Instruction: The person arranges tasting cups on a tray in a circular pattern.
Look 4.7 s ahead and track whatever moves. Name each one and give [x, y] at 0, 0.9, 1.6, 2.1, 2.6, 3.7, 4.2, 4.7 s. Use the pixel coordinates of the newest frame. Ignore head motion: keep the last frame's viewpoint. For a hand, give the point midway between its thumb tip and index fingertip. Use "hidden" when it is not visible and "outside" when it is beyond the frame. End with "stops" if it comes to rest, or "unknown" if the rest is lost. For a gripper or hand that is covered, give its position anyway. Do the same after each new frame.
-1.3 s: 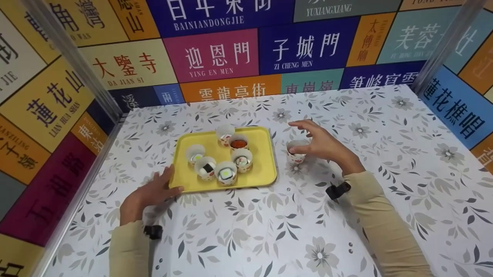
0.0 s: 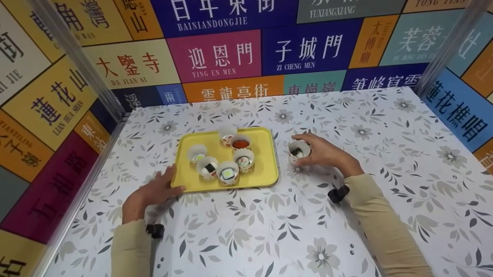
white paper cup with dark sushi piece: [299, 152] [296, 152] [285, 155] [283, 155] [273, 150] [253, 137] [235, 136] [219, 132]
right hand: [298, 147] [296, 148] [285, 151] [284, 150] [273, 146] [256, 133] [238, 132] [223, 129]

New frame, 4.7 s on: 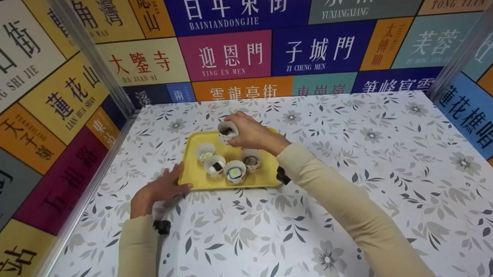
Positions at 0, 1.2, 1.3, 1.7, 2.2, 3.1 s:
white paper cup with dark sushi piece: [227, 132] [215, 130] [214, 130] [214, 131] [215, 138] [216, 140]
right hand: [231, 128] [220, 127] [219, 128] [217, 134] [218, 138] [220, 137]

